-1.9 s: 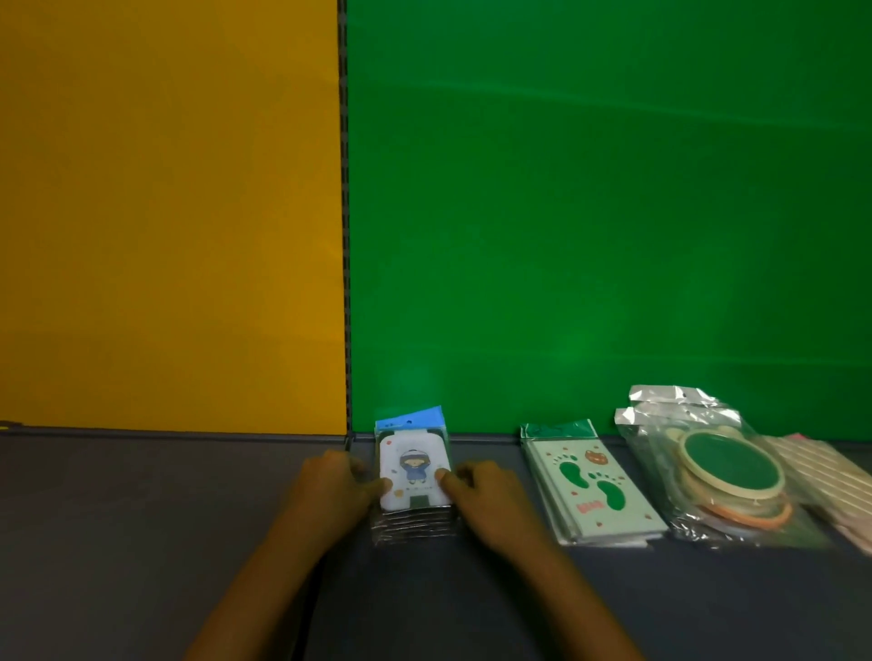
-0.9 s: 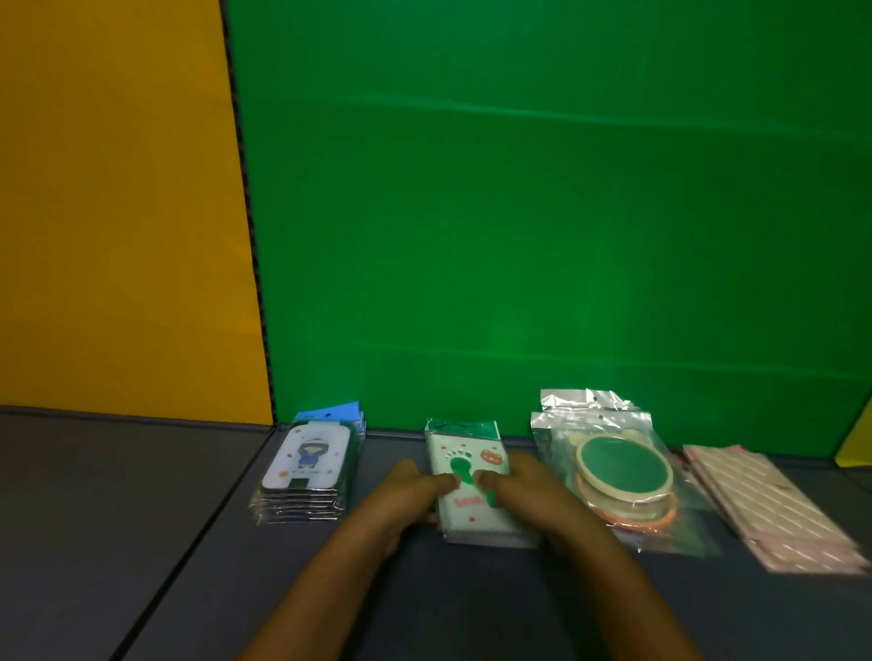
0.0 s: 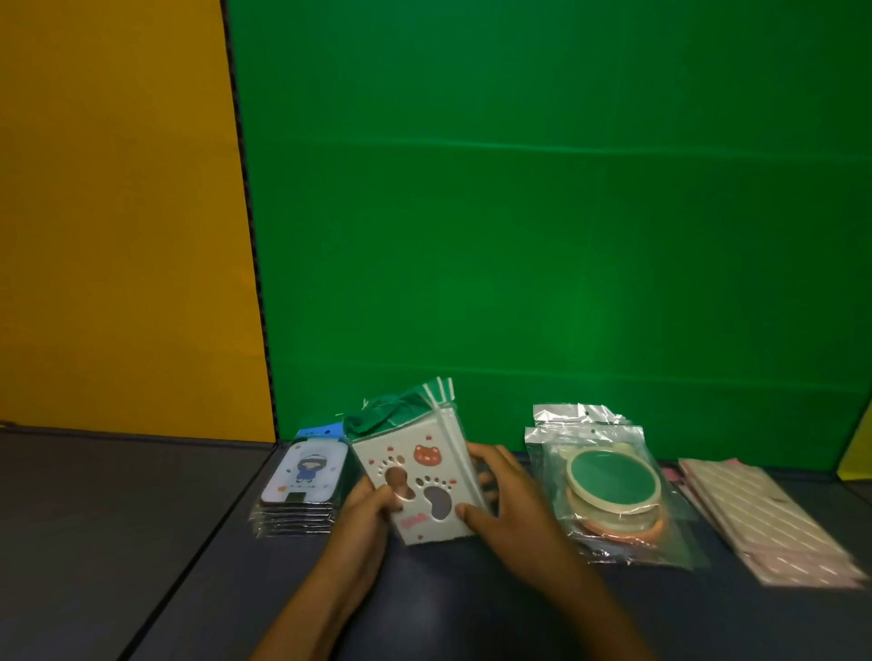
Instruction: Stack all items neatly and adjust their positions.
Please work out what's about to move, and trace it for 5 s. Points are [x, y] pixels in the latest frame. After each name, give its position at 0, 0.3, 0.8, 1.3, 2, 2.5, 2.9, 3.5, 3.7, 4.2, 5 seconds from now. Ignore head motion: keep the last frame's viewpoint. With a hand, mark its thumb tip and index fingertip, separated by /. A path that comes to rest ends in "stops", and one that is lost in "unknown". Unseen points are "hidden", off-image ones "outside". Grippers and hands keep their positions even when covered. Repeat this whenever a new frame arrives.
stack of white footprint-pattern packs: [417, 473] [459, 480] [457, 479] [454, 475] [421, 461] [440, 480] [440, 494] [430, 497] stops
stack of bagged round bear-ear mirrors: [612, 487] [612, 487] [612, 487] [612, 487] [612, 487] [612, 487] [612, 487] [612, 487] [612, 487] [616, 488] [634, 455]
left hand: [407, 509]/[415, 476] [428, 504]/[430, 457] [428, 502]/[413, 443] [418, 488]/[412, 444] [443, 509]/[452, 475] [409, 473]/[408, 488] [412, 478]/[404, 495] [427, 466]/[412, 442] [492, 448]/[480, 435] [599, 467]/[605, 497] [629, 467]/[648, 463]
right hand: [459, 504]/[454, 445] [485, 515]/[485, 465] [482, 501]/[488, 456] [475, 493]/[478, 462] [443, 489]/[455, 413] [466, 481]/[458, 486] [466, 493]/[459, 503] [467, 466]/[473, 454] [569, 434]/[583, 411] [641, 476]/[632, 501] [648, 438]/[653, 423]

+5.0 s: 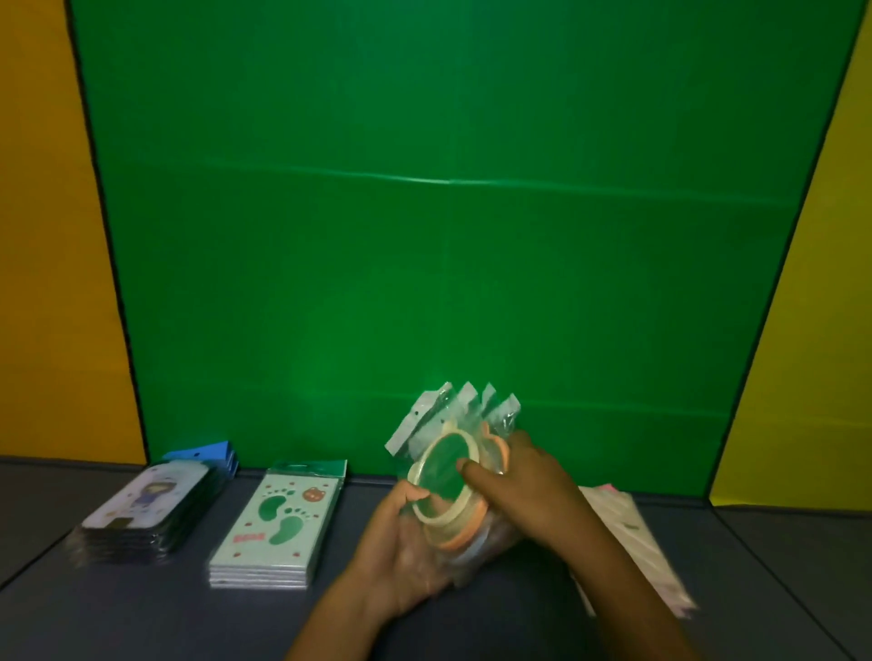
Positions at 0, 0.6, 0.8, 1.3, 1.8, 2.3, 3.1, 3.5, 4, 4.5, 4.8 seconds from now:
stack of bagged round bear-ear mirrors: [455, 480] [468, 502] [462, 509] [460, 503] [462, 498] [460, 493] [457, 492] [425, 470] [449, 507] stops
left hand: [443, 492]/[479, 488] [448, 533]/[437, 465] [446, 535]/[431, 479] [452, 528]/[431, 463] [445, 517]/[439, 464] [453, 522]/[445, 474] [443, 525]/[440, 476] [431, 519]/[460, 501] [423, 471]/[427, 511] [420, 484]/[415, 513] [422, 478]/[426, 511]
right hand: [458, 462]/[486, 448] [484, 556]/[497, 479] [471, 562]/[489, 481] [459, 546]/[477, 477] [455, 541]/[488, 468] [461, 527]/[446, 486] [460, 530]/[469, 473] [428, 485]/[449, 420] [463, 508]/[458, 531] [469, 505]/[463, 526] [470, 498]/[457, 521]

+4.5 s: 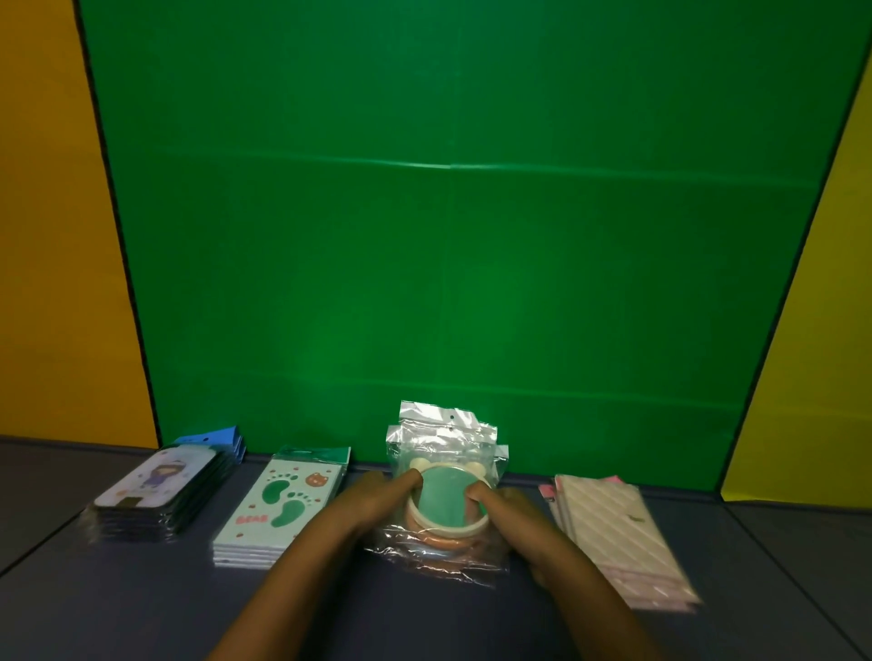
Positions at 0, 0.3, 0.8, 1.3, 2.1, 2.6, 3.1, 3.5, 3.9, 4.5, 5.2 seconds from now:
stack of pink quilted packs: [617, 536] [617, 536] [617, 536] [617, 536] [617, 536] [617, 536] [617, 536] [617, 536] [617, 536] [620, 537] [646, 520]
left hand: [420, 471]/[415, 500] [421, 466]/[425, 498] [421, 469]/[421, 503] [412, 461]/[403, 495] [428, 571]/[424, 474] [425, 546]/[425, 487] [424, 551]/[419, 490] [414, 547]/[405, 477] [433, 479]/[399, 431] [608, 518]/[593, 525] [630, 545]/[635, 540]
right hand: [467, 493]/[461, 514] [469, 486]/[456, 509] [467, 480]/[456, 503] [465, 486]/[459, 510] [425, 571]/[457, 486] [428, 549]/[454, 477] [425, 551]/[457, 478] [422, 558]/[455, 478] [494, 523]/[526, 467] [666, 530]/[664, 534] [685, 513]/[676, 500]

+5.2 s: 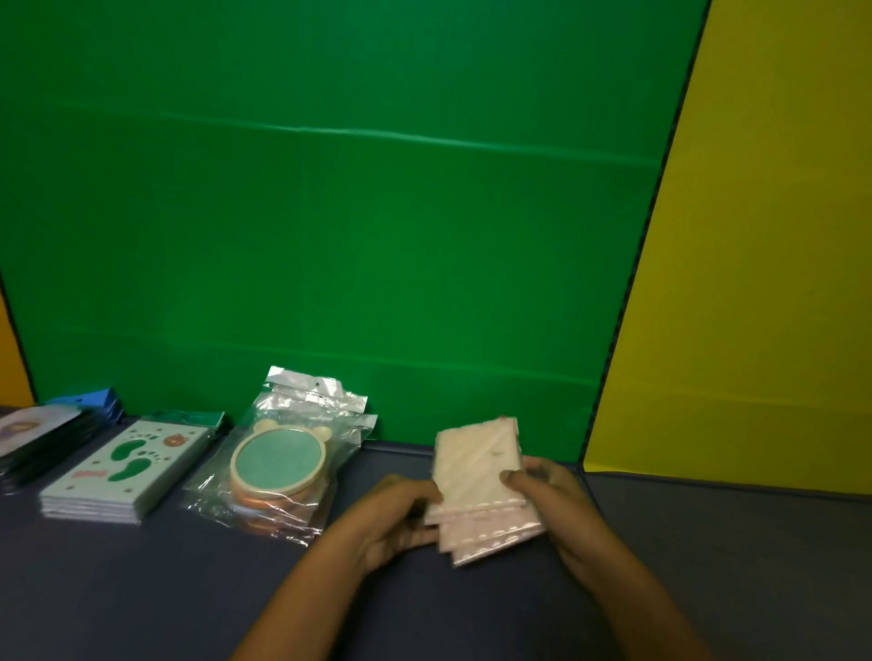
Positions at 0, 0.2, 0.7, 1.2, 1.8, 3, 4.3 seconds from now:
stack of pink quilted packs: [481, 484] [474, 467] [473, 447] [477, 461] [474, 460] [461, 455] [460, 509]
left hand: [446, 505]/[455, 500] [456, 515]/[480, 499] [438, 466]/[445, 423] [444, 483]/[439, 430] [446, 483]/[433, 425] [420, 481]/[434, 451] [422, 487]/[406, 487]
right hand: [502, 476]/[505, 465] [479, 460]/[494, 413] [493, 503]/[490, 458] [496, 509]/[503, 454] [494, 500]/[514, 441] [497, 487]/[507, 432] [488, 499]/[498, 503]

